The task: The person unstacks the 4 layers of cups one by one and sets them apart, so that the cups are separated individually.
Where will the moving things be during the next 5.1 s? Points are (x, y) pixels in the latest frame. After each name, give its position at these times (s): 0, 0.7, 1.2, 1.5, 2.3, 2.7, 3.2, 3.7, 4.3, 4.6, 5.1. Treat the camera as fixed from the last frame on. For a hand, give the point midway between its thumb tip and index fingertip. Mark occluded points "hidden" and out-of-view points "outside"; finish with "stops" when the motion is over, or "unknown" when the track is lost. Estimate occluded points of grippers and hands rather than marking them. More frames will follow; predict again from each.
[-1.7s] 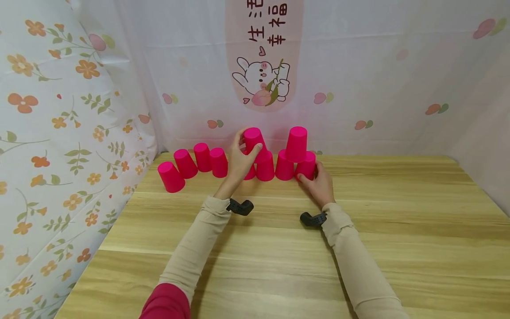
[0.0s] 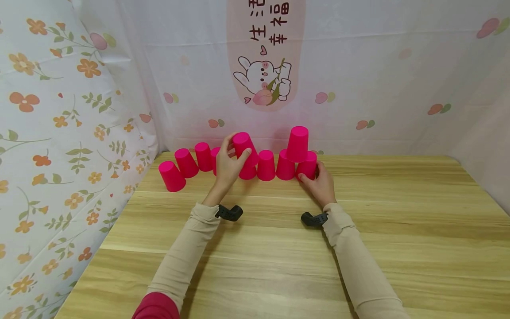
pink plastic cup: (245, 148) (240, 149) (234, 151) (229, 154) (222, 163) (220, 168) (221, 172) (220, 174) stops
left hand: (246, 142) (242, 143) (235, 145) (230, 146) (222, 155) (221, 159) (221, 163) (221, 166) stops

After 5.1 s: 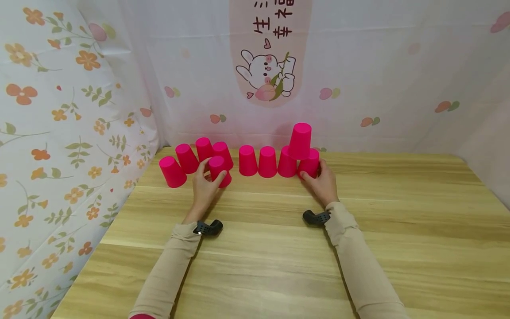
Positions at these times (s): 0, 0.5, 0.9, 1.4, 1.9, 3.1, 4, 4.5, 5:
left hand: (221, 165) (215, 164) (215, 167) (215, 167) (201, 158) (276, 121) (285, 124) (296, 123) (306, 127)

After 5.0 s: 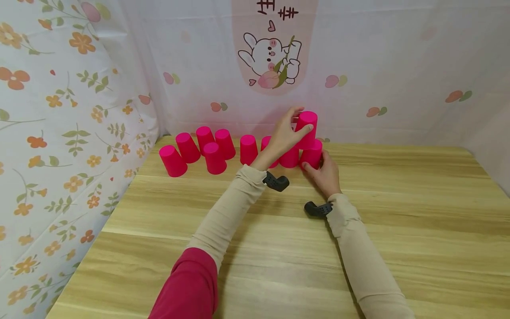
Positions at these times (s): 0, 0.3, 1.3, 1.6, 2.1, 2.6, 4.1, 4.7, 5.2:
pink plastic cup: (306, 129) (306, 129) (287, 137) (285, 140) (279, 145) (272, 144) (257, 149) (245, 146) (242, 149)
left hand: (311, 117) (311, 117) (293, 126) (292, 130) (284, 136) (277, 134) (262, 137) (248, 134) (246, 136)

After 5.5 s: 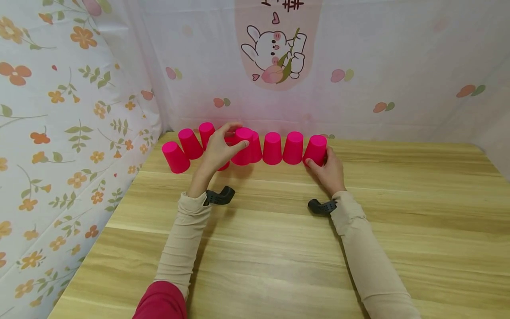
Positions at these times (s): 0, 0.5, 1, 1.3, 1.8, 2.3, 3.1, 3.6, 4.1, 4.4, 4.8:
pink plastic cup: (243, 146) (239, 150) (232, 153) (237, 153) (232, 153) (233, 156) (232, 159) (229, 158) (228, 159) (227, 158) (223, 157)
left hand: (247, 134) (245, 138) (237, 140) (239, 141) (236, 142) (238, 145) (235, 148) (231, 147) (225, 150) (222, 154) (234, 150)

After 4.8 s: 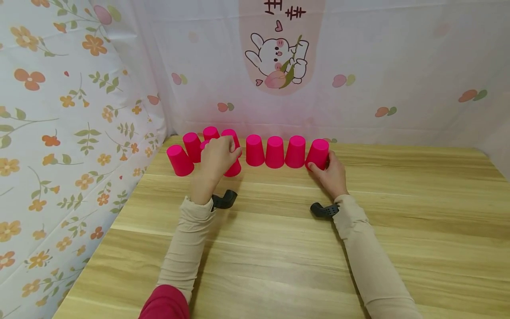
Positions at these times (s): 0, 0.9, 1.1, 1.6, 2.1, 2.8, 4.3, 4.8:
pink plastic cup: (255, 150) (255, 150) (255, 150) (256, 150) (256, 156) (257, 160) (220, 136) (167, 136)
left hand: (238, 153) (261, 147) (263, 149) (262, 150) (262, 150) (261, 150) (224, 126) (166, 125)

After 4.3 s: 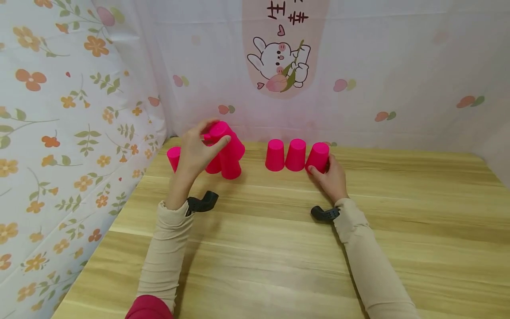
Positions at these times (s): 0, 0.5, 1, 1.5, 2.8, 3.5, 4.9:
pink plastic cup: (222, 138) (169, 138) (153, 161) (165, 171) (179, 179) stops
left hand: (226, 129) (168, 127) (150, 148) (164, 159) (184, 154) (257, 146) (276, 159)

